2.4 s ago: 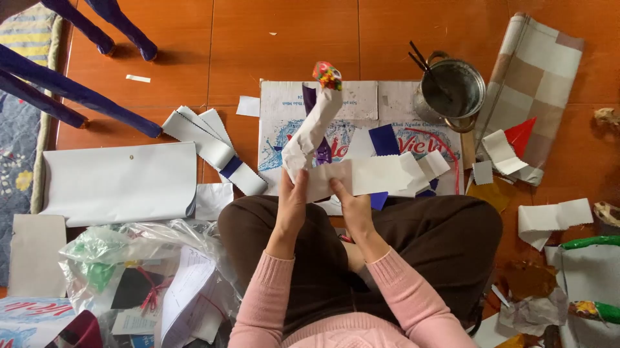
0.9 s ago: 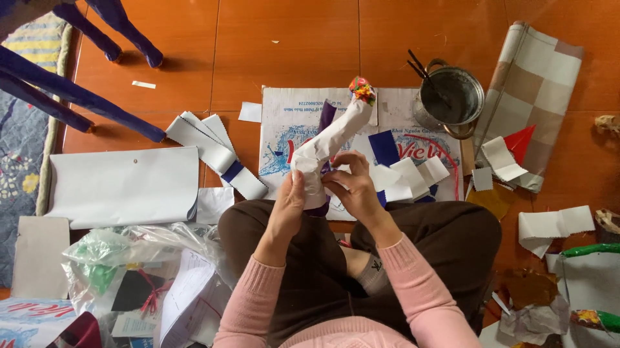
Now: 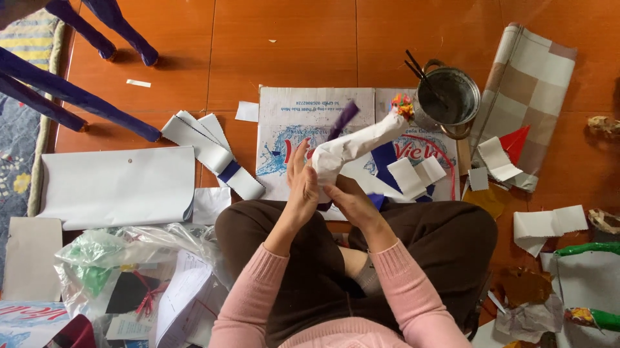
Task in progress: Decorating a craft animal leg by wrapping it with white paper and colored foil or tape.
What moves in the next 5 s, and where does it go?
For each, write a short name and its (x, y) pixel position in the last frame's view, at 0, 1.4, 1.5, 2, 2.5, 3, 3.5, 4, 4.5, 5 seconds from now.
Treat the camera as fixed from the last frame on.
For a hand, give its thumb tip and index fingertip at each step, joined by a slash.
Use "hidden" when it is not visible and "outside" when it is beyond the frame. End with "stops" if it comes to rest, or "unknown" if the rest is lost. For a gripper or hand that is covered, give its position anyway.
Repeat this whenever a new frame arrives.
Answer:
curved white and purple craft leg: (327, 160) (357, 142) (351, 146) (343, 152) (331, 157) (291, 144) (289, 149) (316, 157) (316, 164) (326, 162)
long white paper strip: hidden (340, 205) (325, 206) (318, 214) (330, 219) (317, 201) (359, 182) (334, 207) (343, 200) (349, 180)
left hand: (312, 164)/(321, 145) (333, 190)/(337, 198) (340, 184)/(322, 175) (331, 192)/(327, 166) (343, 199)/(337, 185) (320, 169)/(314, 160) (312, 172)/(302, 167) (337, 188)/(327, 177) (317, 174)/(325, 175) (328, 155)/(319, 149)
right hand: (321, 184)/(315, 173) (349, 161)/(346, 144) (344, 164)/(339, 147) (340, 170)/(328, 152) (330, 176)/(323, 158) (308, 237)/(308, 209) (462, 185)/(427, 170) (335, 210)/(333, 200) (327, 195)/(330, 188) (326, 199)/(322, 172)

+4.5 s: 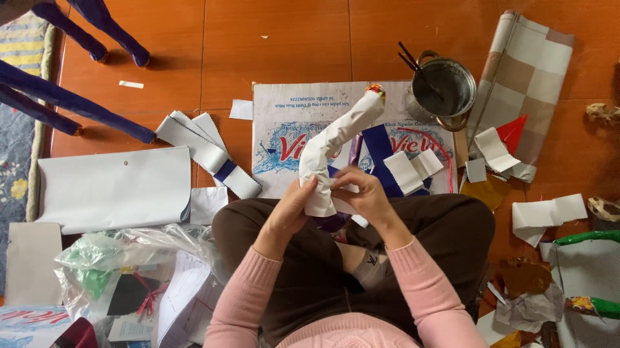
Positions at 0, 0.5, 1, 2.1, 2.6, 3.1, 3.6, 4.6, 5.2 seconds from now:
curved white and purple craft leg: (314, 164) (324, 162) (338, 157) (349, 151) (325, 164) (316, 158) (312, 157) (333, 157) (339, 150)
long white paper strip: (341, 200) (347, 180) (309, 204) (317, 225) (322, 233) (332, 205) (327, 200) hidden (274, 207)
left hand: (314, 175)/(324, 175) (325, 155)/(316, 149) (311, 206)/(311, 196) (339, 192)/(321, 173) (333, 201)/(326, 191) (334, 188)/(318, 171) (333, 177)/(321, 166) (324, 166)/(319, 150) (322, 193)/(315, 196)
right hand: (325, 195)/(328, 189) (324, 200)/(320, 172) (342, 193)/(338, 165) (335, 178)/(344, 156) (344, 174)/(341, 163) (341, 159)/(327, 146) (320, 190)/(320, 186) (322, 187)/(318, 180) (330, 179)/(326, 174)

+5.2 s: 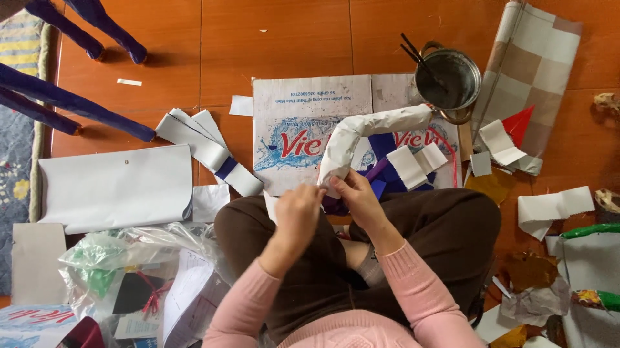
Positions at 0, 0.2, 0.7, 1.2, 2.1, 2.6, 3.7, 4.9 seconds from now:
curved white and purple craft leg: (339, 147) (343, 146) (336, 150) (306, 148) (314, 147) (330, 157) (349, 155) (319, 157)
long white paper strip: (274, 205) (322, 199) (336, 219) (320, 202) (325, 187) hidden (303, 182) (337, 201)
left hand: (323, 190)/(316, 194) (328, 197)/(322, 197) (346, 198)/(333, 177) (328, 183)/(316, 176) (318, 169)/(321, 168) (311, 156)/(314, 148) (308, 171)/(302, 161) (324, 189)/(320, 174)
right hand: (330, 176)/(327, 172) (333, 175)/(330, 172) (335, 180)/(329, 167) (320, 213)/(320, 200) (327, 185)/(332, 182) (317, 192)/(317, 172) (343, 183)/(345, 158) (334, 202)/(335, 192)

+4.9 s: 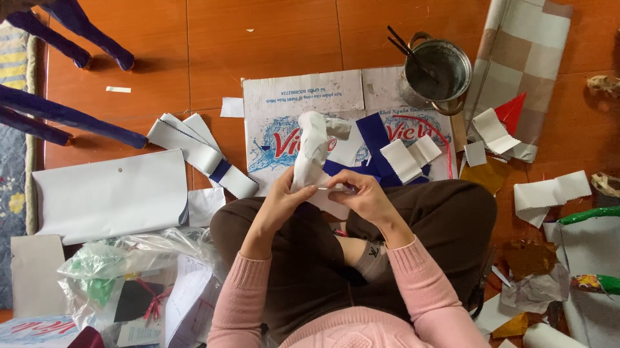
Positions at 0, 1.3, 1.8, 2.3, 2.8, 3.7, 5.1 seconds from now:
curved white and purple craft leg: (310, 155) (314, 150) (333, 145) (335, 155) (340, 151) (354, 146) (354, 147)
left hand: (316, 187)/(313, 172) (324, 182)/(315, 165) (320, 176)/(314, 153) (316, 192)/(308, 184) (318, 188)/(315, 188) (323, 193)/(317, 178) (317, 182)/(321, 181)
right hand: (328, 200)/(329, 189) (318, 182)/(319, 163) (327, 181)/(328, 163) (325, 187)/(330, 153) (330, 184)/(336, 151) (335, 176)/(355, 144) (331, 175)/(350, 149)

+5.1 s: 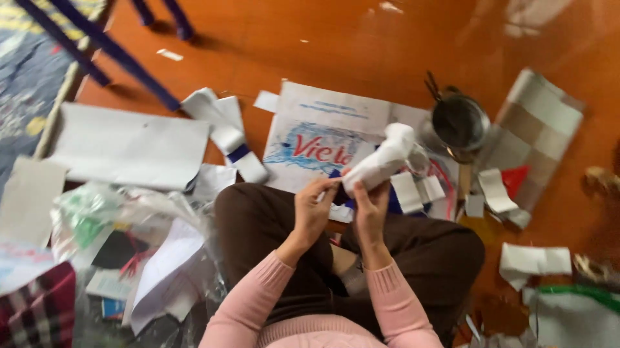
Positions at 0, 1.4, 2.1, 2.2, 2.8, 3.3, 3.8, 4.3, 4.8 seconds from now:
curved white and purple craft leg: (380, 162) (387, 163) (391, 163) (390, 166) (376, 157) (358, 157) (328, 136) (332, 141) (331, 143)
short folded white paper piece: (430, 189) (430, 189) (430, 189) (430, 189) (430, 189) (430, 189) (441, 194) (428, 193) (440, 172)
short folded white paper piece: (406, 192) (406, 192) (406, 192) (406, 192) (406, 192) (406, 192) (406, 192) (406, 192) (415, 168)
left hand: (337, 185)/(342, 184) (349, 187)/(349, 184) (353, 192)/(356, 181) (351, 193)/(356, 181) (350, 192)/(346, 186) (347, 196)/(347, 184) (329, 178)/(330, 168) (325, 172)/(326, 169) (324, 174)/(326, 171)
right hand: (352, 182)/(374, 164) (356, 188)/(373, 170) (355, 186)/(373, 170) (357, 185)/(374, 171) (358, 175)/(368, 160) (348, 175)/(358, 156) (420, 172)/(418, 172) (430, 194)/(441, 196) (444, 173)/(445, 174)

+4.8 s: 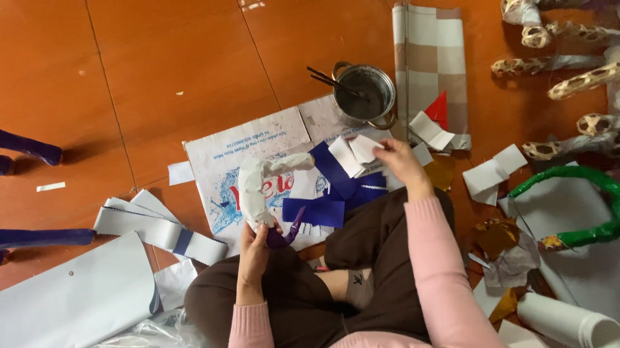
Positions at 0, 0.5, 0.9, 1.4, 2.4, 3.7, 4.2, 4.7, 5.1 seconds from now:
curved white and purple craft leg: (251, 190) (247, 193) (241, 192) (220, 200) (229, 192) (230, 196) (227, 194) (238, 190) (245, 186)
short folded white paper piece: (366, 149) (370, 161) (382, 158) (378, 172) (417, 160) (417, 160) (417, 160) (417, 160) hidden
short folded white paper piece: (345, 157) (331, 171) (335, 169) stops
long creased white paper strip: (495, 169) (495, 169) (495, 169) (495, 169) (495, 169) (511, 147) (424, 246) (409, 239) (367, 126)
left hand: (261, 223)/(262, 218) (260, 223)/(261, 218) (255, 224)/(256, 218) (226, 230)/(232, 219) (237, 225)/(238, 224) (237, 228)/(237, 219) (233, 224)/(237, 220) (245, 218)/(250, 212) (252, 215)/(259, 206)
right hand: (369, 150)/(371, 149) (375, 144)/(380, 144) (388, 140)/(397, 135) (366, 153)/(361, 150) (436, 166)/(439, 161) (528, 172)/(530, 158) (474, 242)/(472, 234) (368, 247)/(357, 220) (361, 97)/(356, 79)

